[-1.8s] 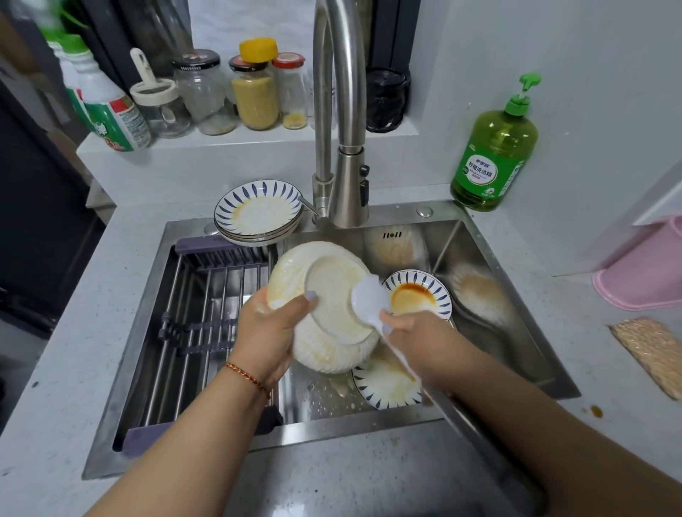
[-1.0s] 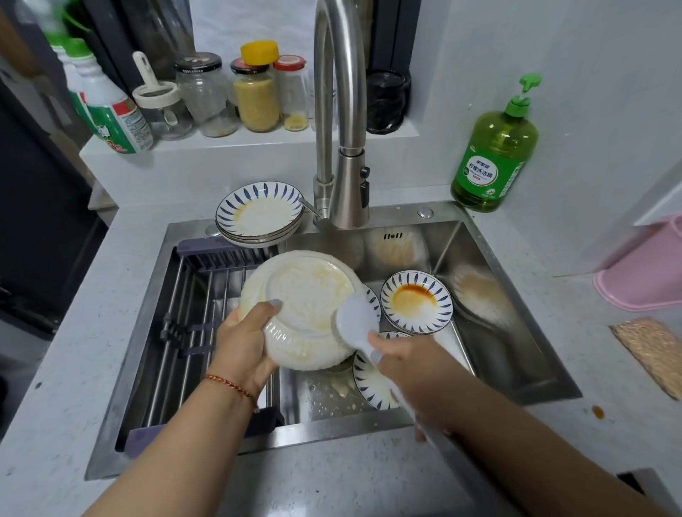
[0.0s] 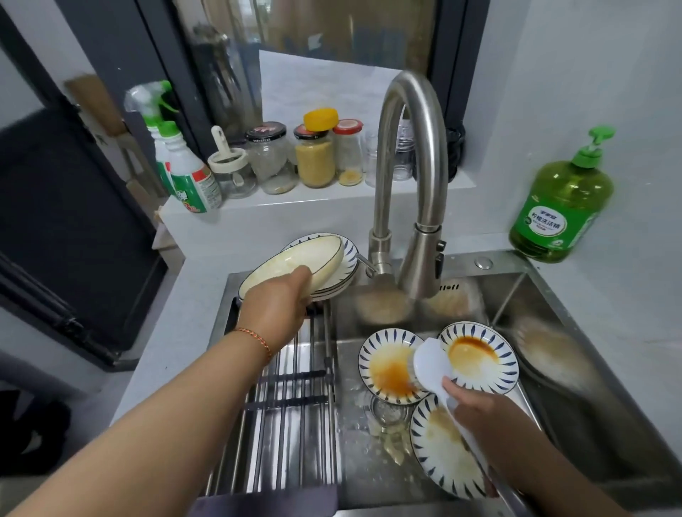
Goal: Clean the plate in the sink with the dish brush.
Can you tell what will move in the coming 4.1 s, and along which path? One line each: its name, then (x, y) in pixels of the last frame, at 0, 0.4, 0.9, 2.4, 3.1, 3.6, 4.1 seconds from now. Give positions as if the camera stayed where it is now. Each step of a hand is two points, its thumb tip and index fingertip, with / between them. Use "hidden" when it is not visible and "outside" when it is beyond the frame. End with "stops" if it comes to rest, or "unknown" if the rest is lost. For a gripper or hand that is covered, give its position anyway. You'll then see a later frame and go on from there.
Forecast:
white dish brush with steel handle: (467, 432) (464, 421) (475, 426) (575, 448) (581, 463) (551, 492) (495, 489)
cream plate with black rim: (292, 269) (300, 263) (312, 259) stops
white plate with blue petal pattern: (451, 446) (451, 446) (451, 446) (460, 441) (455, 432) (458, 430) (464, 421)
left hand: (302, 289)/(300, 285) (296, 293)/(313, 281) (305, 293)/(320, 282) (419, 434)/(409, 423) (416, 434)/(423, 439) (417, 427)/(434, 416) (405, 388)/(424, 389)
right hand: (454, 394)/(434, 377) (454, 372)/(445, 351) (457, 378)/(449, 359) (552, 405)/(538, 385) (551, 411)/(538, 391) (527, 445)/(511, 428) (457, 421)/(444, 412)

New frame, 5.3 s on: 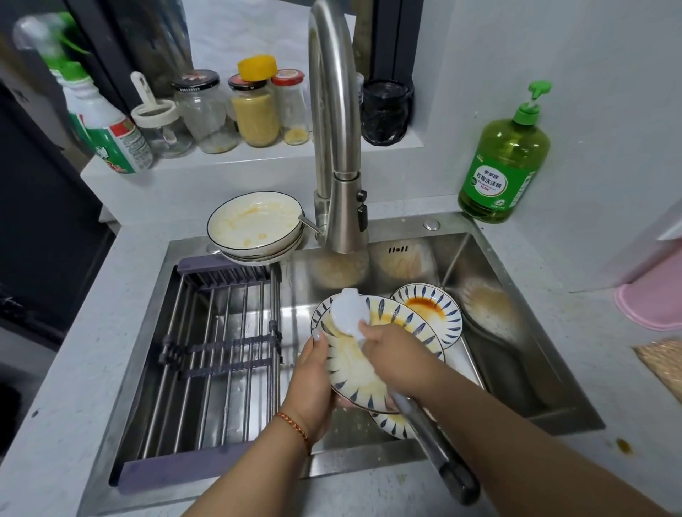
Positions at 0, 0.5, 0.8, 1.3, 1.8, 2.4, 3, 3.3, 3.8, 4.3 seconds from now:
white dish brush with steel handle: (400, 394) (416, 423) (425, 428) (440, 438) (410, 387) (433, 421) (470, 371) (446, 388) (428, 384) (426, 394)
white plate with blue petal pattern: (378, 354) (364, 352) (349, 349) (350, 348) (369, 353) (356, 336) (352, 344) (367, 351) (367, 349) (351, 349)
left hand: (321, 327)/(347, 326) (306, 326)/(330, 331) (297, 319)/(320, 321) (295, 319)/(320, 325) (331, 327)/(343, 319) (304, 313)/(325, 321) (300, 323)/(320, 322) (322, 337)/(346, 340) (377, 415)/(369, 371) (351, 359)/(339, 337)
right hand: (367, 331)/(357, 319) (372, 372)/(361, 368) unknown

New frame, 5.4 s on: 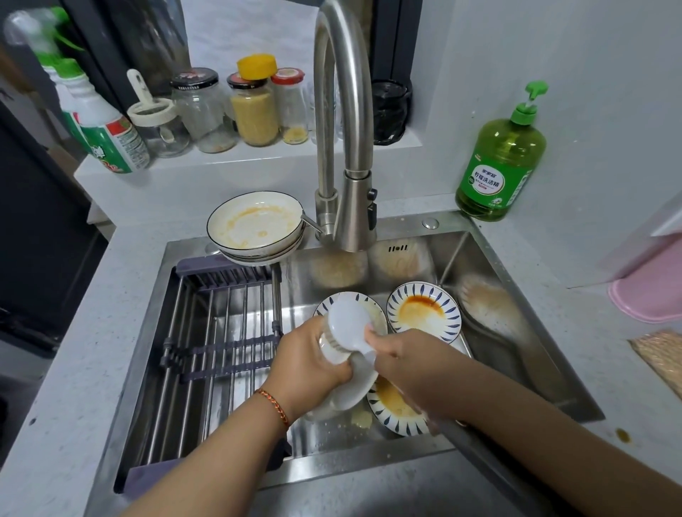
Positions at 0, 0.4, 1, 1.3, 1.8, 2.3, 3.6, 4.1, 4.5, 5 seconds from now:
white dish brush with steel handle: (428, 414) (440, 398) (448, 383) (457, 386) (435, 411) (428, 417) (463, 396) (418, 438) (457, 408) (426, 405)
white plate with blue petal pattern: (346, 368) (334, 332) (357, 363) (342, 346) (336, 362) (336, 369) (346, 354) (331, 375) (342, 342) (334, 357)
left hand: (354, 364)/(350, 337) (336, 337)/(314, 318) (346, 361)/(334, 325) (345, 355)/(330, 327) (345, 359)/(338, 342) (344, 358)/(337, 346) (345, 363)/(332, 338) (340, 364)/(339, 351) (335, 355)/(320, 327) (339, 361)/(326, 334)
right hand: (376, 344)/(370, 347) (397, 340)/(393, 362) (390, 354)/(406, 291) (413, 332)/(418, 295) (378, 350)/(373, 315) (361, 355)/(350, 323) (415, 342)/(416, 311) (361, 373)/(342, 319) (412, 369)/(404, 345) (378, 348)/(366, 303)

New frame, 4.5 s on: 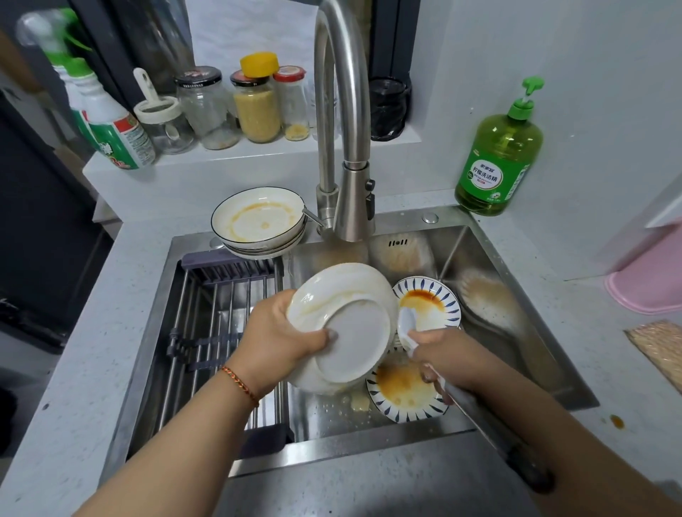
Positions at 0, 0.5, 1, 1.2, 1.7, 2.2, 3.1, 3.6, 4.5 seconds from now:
white dish brush with steel handle: (453, 392) (422, 387) (439, 400) (432, 413) (411, 412) (412, 414) (402, 382) (410, 405) (375, 418)
white plate with blue petal pattern: (342, 328) (335, 343) (306, 330) (308, 327) (329, 339) (322, 332) (314, 328) (293, 321) (295, 311)
left hand: (335, 341)/(321, 314) (339, 348)/(327, 321) (282, 325)/(276, 308) (286, 324)/(281, 306) (326, 331)/(311, 307) (311, 325)/(302, 304) (305, 325)/(298, 301) (277, 315)/(270, 301) (285, 312)/(277, 302)
right hand: (410, 355)/(403, 334) (376, 333)/(365, 291) (389, 352)/(379, 311) (380, 358)/(365, 311) (372, 350)/(357, 297) (355, 358)/(334, 305) (349, 310)/(333, 294) (369, 345)/(357, 339) (344, 362)/(323, 335)

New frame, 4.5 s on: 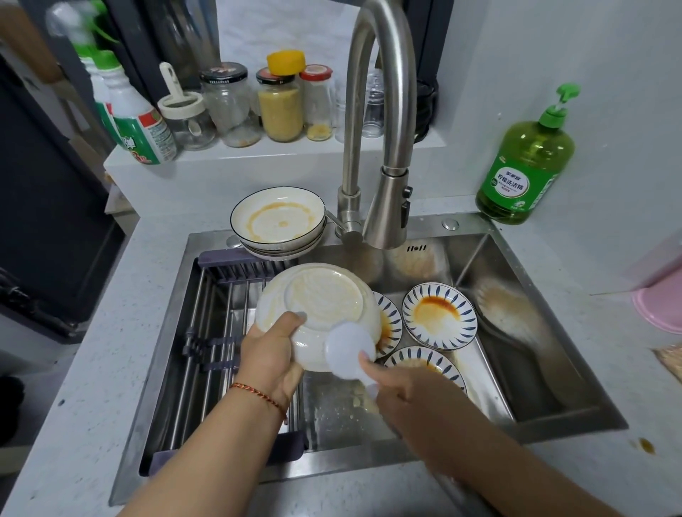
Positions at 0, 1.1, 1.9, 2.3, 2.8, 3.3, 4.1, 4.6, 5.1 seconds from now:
white dish brush with steel handle: (405, 435) (449, 395) (447, 375) (462, 384) (499, 387) (534, 395) (490, 410) (466, 390) (483, 426)
white plate with blue petal pattern: (319, 317) (281, 232) (276, 212) stops
white plate with blue petal pattern: (423, 375) (423, 375) (423, 375) (423, 375) (423, 375) (477, 318) (545, 273) outside (560, 295)
left hand: (307, 318)/(298, 307) (276, 272)/(262, 265) (266, 249)/(283, 241) (294, 240)/(297, 219) (372, 383)/(369, 369) (390, 387)/(385, 387) (371, 383)/(389, 389) (371, 333)/(385, 345) (340, 324)/(360, 327)
right hand: (372, 374)/(349, 344) (423, 350)/(410, 326) (415, 344)/(411, 323) (433, 355)/(430, 329) (468, 362)/(462, 336) (500, 364)/(494, 339) (455, 380)/(453, 366) (435, 348)/(431, 350) (446, 411)/(441, 410)

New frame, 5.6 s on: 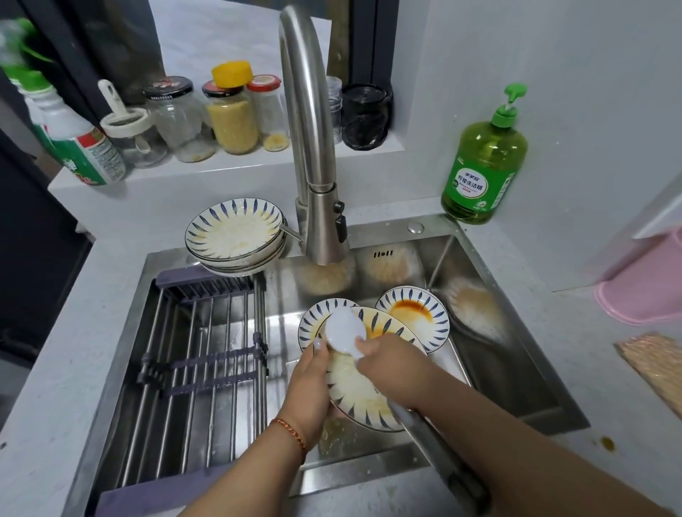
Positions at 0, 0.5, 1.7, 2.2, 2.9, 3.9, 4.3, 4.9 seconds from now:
white dish brush with steel handle: (400, 408) (412, 423) (445, 439) (403, 392) (464, 408) (417, 388) (435, 406) (438, 424)
white plate with blue petal pattern: (373, 369) (367, 358) (362, 353) (377, 351) (350, 350) (352, 357) (344, 364) (339, 393)
left hand: (322, 337)/(343, 340) (315, 328)/(340, 332) (309, 322)/(333, 321) (324, 319)/(348, 319) (303, 323)/(325, 320) (354, 431)/(358, 376) (341, 379)/(331, 359) (343, 390)/(331, 371)
right hand: (359, 355)/(358, 356) (365, 359)/(350, 362) (397, 382)/(388, 383) (361, 343)/(353, 323) (416, 353)/(426, 345) (386, 355)/(385, 354) (400, 346)/(392, 356) (393, 359)/(388, 326)

